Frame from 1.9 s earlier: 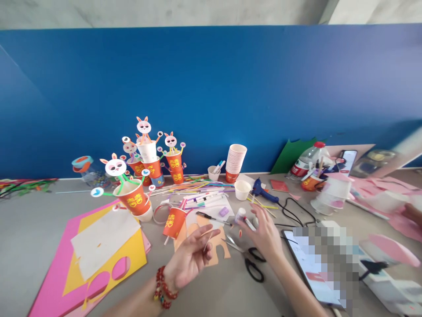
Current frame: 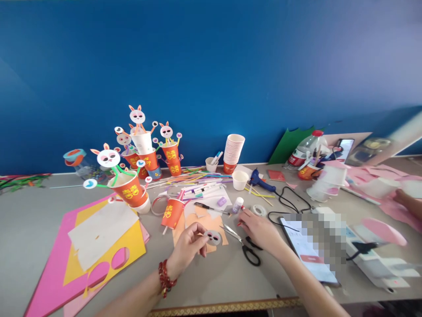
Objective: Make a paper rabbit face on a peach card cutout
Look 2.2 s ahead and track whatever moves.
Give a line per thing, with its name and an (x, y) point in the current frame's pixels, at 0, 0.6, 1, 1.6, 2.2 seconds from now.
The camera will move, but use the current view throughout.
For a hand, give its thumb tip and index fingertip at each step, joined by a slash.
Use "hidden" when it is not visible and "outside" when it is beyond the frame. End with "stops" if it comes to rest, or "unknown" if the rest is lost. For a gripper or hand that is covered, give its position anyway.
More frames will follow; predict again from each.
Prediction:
small peach paper ear: hidden (235, 225) (210, 221) (213, 227) (211, 226)
right hand: (245, 223)/(241, 223) (238, 224)/(238, 228) (217, 218)/(214, 221) (216, 225)/(211, 227) (215, 226)/(210, 226)

